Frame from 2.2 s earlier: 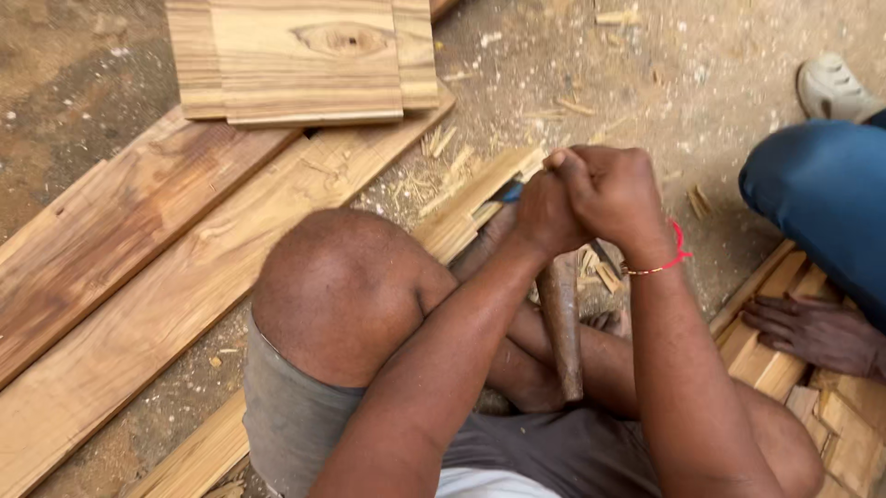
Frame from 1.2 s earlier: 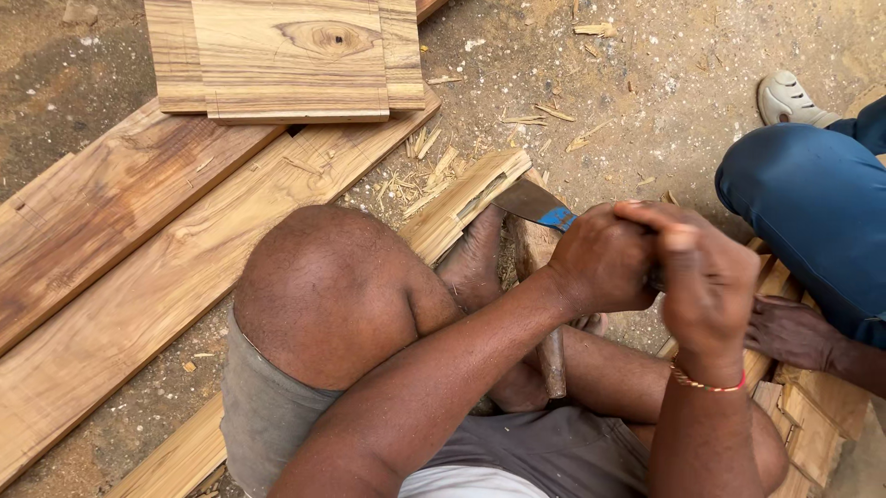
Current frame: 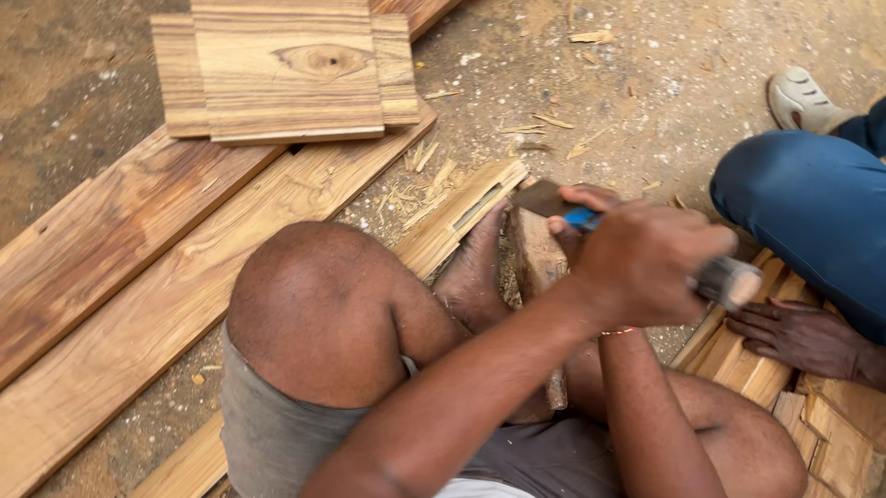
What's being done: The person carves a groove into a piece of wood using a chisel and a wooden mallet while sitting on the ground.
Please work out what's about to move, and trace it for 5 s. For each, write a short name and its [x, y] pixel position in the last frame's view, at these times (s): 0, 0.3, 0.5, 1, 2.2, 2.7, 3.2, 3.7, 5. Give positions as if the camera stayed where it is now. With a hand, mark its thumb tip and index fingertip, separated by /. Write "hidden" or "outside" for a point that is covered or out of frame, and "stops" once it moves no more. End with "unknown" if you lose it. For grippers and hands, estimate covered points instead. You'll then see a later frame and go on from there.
wide chisel with blue neck: [592, 221] [553, 223] [541, 216] [506, 207] [511, 210] [520, 214] [514, 207] [521, 210] [502, 204]
left hand: [708, 268]/[698, 255] [688, 238]/[654, 237] [642, 220]/[627, 215] [619, 208]/[603, 194] [619, 209]/[601, 191] [627, 208]/[612, 190] [637, 210]/[607, 189] [639, 214]/[614, 188] [625, 213]/[596, 183]
right hand: [547, 219]/[573, 188] [520, 227]/[531, 199] [532, 218]/[536, 195] [549, 183]/[548, 174] [549, 178]/[557, 177] [538, 188]/[546, 183] [544, 164]/[558, 170] [549, 186]/[562, 189] [545, 170]/[559, 180]

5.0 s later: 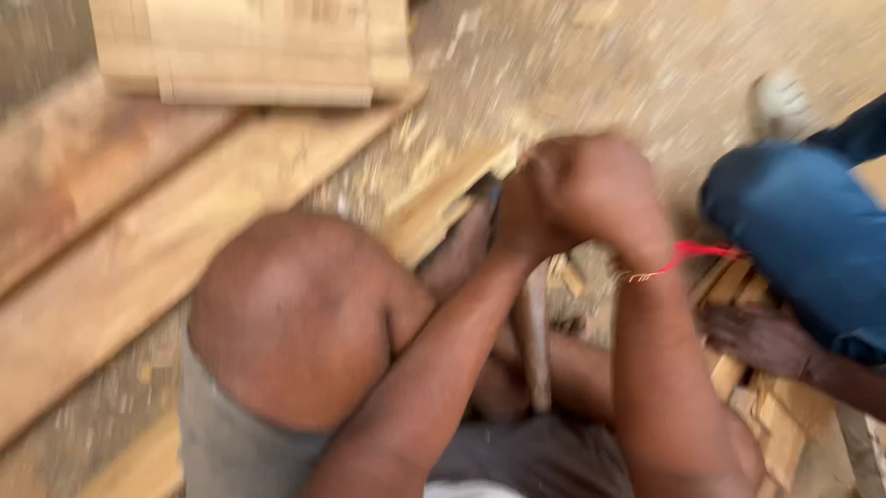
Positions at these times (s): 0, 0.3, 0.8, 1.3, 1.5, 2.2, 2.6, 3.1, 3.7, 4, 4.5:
wide chisel with blue neck: [490, 188] [490, 188] [492, 195] [473, 210] [474, 211] [479, 210] [501, 213] [520, 216] [523, 216] [530, 210] [539, 228]
left hand: [613, 206]/[586, 173] [605, 204]/[580, 184] [604, 210]/[579, 184] [593, 222]/[570, 196] [590, 220]/[568, 188] [582, 218]/[558, 183] [593, 222]/[576, 191] [593, 228]/[572, 215] [567, 229]/[547, 205] [570, 230]/[551, 203] [578, 219]/[563, 200]
right hand: [544, 156]/[555, 168] [523, 152]/[536, 169] [538, 167]/[539, 168] [509, 174]/[522, 187] [504, 163]/[517, 172] [508, 169]/[522, 175] [524, 172]/[533, 175] [547, 179]/[552, 187] [535, 179]/[545, 191] [538, 186]/[547, 190] [502, 182]/[511, 190]

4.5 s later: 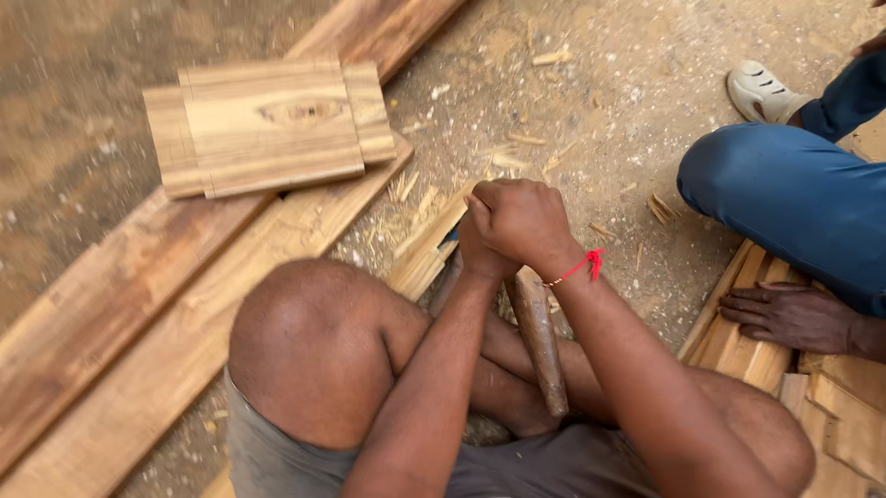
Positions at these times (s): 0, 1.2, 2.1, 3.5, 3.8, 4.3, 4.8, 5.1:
wide chisel with blue neck: [454, 235] [565, 169] [671, 138] stops
narrow chisel with thick wooden handle: hidden [536, 246] [543, 175] [536, 252] [538, 251] [542, 250] [546, 249] [567, 249]
left hand: [553, 218]/[537, 204] [434, 170]/[412, 163] [435, 202]/[411, 184] [543, 286]/[550, 265] [520, 283]/[541, 256] [556, 285]/[572, 257] [553, 278]/[563, 235] [575, 275]/[587, 232]
right hand: [469, 202]/[482, 206] [565, 224]/[573, 199] [555, 205]/[556, 196] [612, 186]/[618, 187] [483, 201]/[480, 190] [553, 189]/[542, 188] [604, 160]/[573, 163] [509, 183]/[506, 191]

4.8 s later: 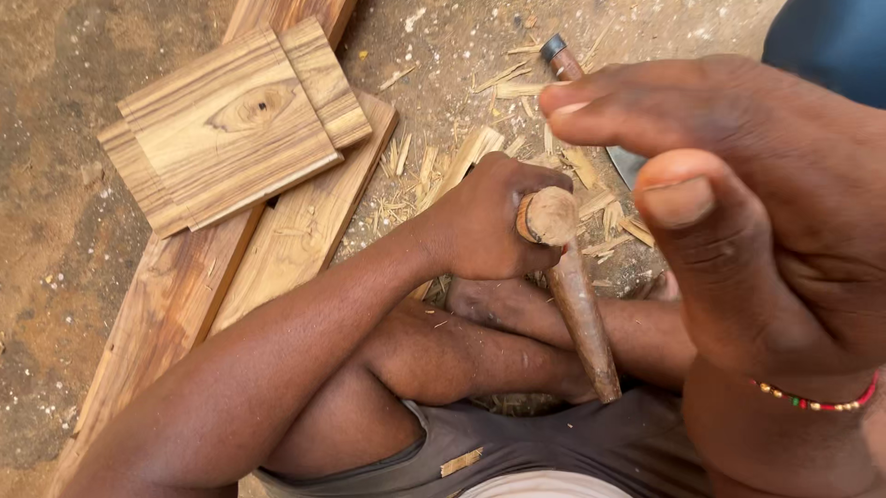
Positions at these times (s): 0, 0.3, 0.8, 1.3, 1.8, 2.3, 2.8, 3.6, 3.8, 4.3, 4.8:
narrow chisel with thick wooden handle: [547, 219] [559, 229] hidden hidden hidden hidden hidden hidden hidden [566, 117] [552, 115]
left hand: [553, 260]/[567, 197] [565, 269]/[580, 206] [544, 247]/[563, 216] [540, 250]/[566, 211] [541, 232]/[546, 216] [552, 226]/[558, 217] [550, 210]/[550, 206] [556, 209]/[560, 201] [555, 205]/[570, 186] [582, 190]/[582, 86] [551, 169]/[580, 115]
right hand: [489, 195]/[480, 176] [419, 205]/[438, 197] [420, 199]/[433, 181] [430, 187]/[438, 181] [438, 180]/[449, 171] [433, 174]/[441, 172] [461, 159]/[464, 159] [422, 170]/[435, 166] [445, 153]/[446, 145] [681, 148]/[672, 119] [635, 170]/[630, 139]

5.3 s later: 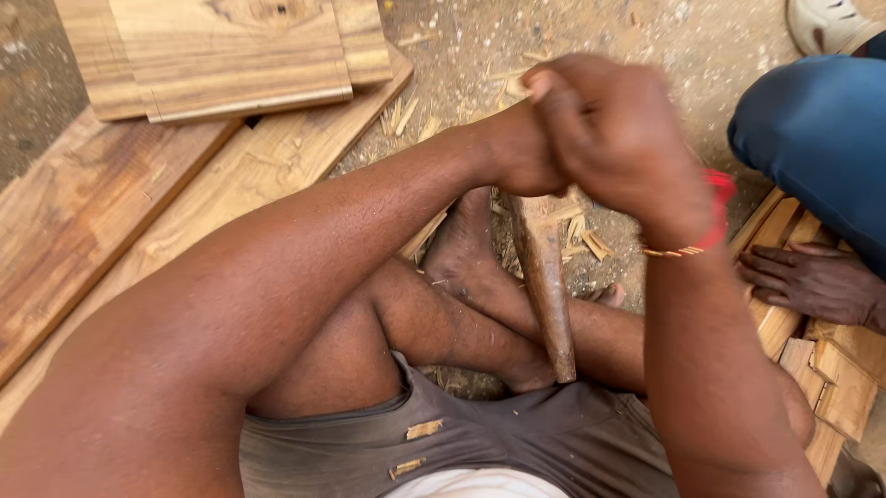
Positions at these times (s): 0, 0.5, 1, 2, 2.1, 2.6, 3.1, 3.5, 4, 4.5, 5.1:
narrow chisel with thick wooden handle: hidden hidden hidden [608, 191] [612, 187] [629, 165] [692, 221] [699, 233] [690, 228] [687, 211] [689, 218]
wooden plank with carved slot: [424, 235] [424, 235] [424, 235] [424, 235] [424, 235] [558, 269] [600, 298] [488, 223] [468, 206] [388, 184] [352, 162]
left hand: [577, 173]/[576, 171] [596, 189]/[608, 173] [586, 183]/[599, 170] [542, 195]/[568, 90] [511, 181]/[522, 63] [634, 145]/outside [790, 301]/[837, 98] [625, 340]/[600, 229] [601, 331]/[576, 224] [286, 317]/[258, 267] [169, 437]/[134, 387]
right hand: [534, 88]/[527, 91] [526, 94]/[535, 100] [534, 100]/[540, 105] [622, 216]/[625, 204] [617, 214]/[622, 213] [610, 201]/[608, 204] [675, 246]/[644, 240] [689, 263]/[646, 251] [682, 252]/[638, 244] [669, 237]/[637, 227] [668, 245]/[633, 234]

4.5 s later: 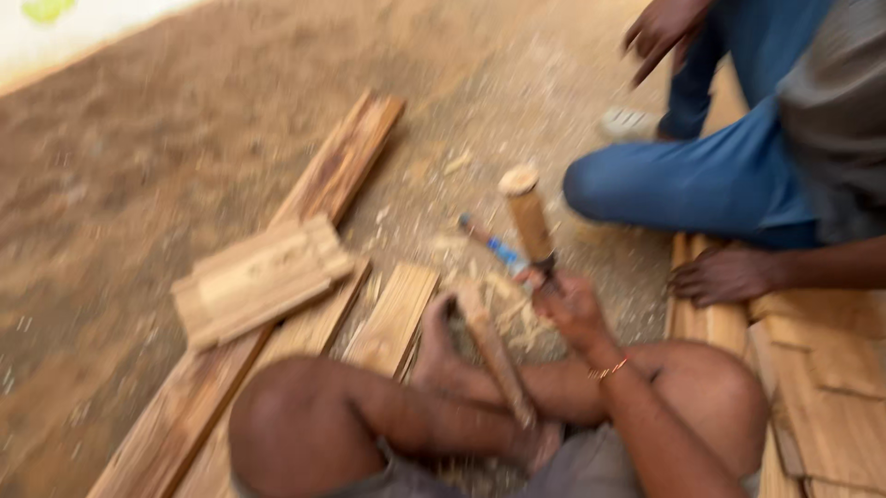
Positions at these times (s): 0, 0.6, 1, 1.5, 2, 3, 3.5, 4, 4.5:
narrow chisel with thick wooden handle: [540, 257] [535, 261] [530, 261] [525, 261] [526, 262] [524, 271] [523, 274] [518, 278] [515, 283]
wooden plank with carved slot: [388, 329] [367, 325] [359, 327] [391, 337] [391, 317] stops
left hand: [329, 455]/[303, 418] outside outside outside [264, 337]/[254, 333] [420, 267]/[402, 258] [409, 287]/[408, 286] [414, 282]/[396, 261] [395, 253]/[385, 252]
right hand: [534, 278]/[520, 282] [527, 283]/[513, 286] [524, 282]/[511, 288] [521, 283]/[509, 289] [519, 285]/[506, 292] [520, 291]/[509, 297] [521, 294]/[509, 299] [516, 298]/[507, 304] [513, 301]/[504, 305]

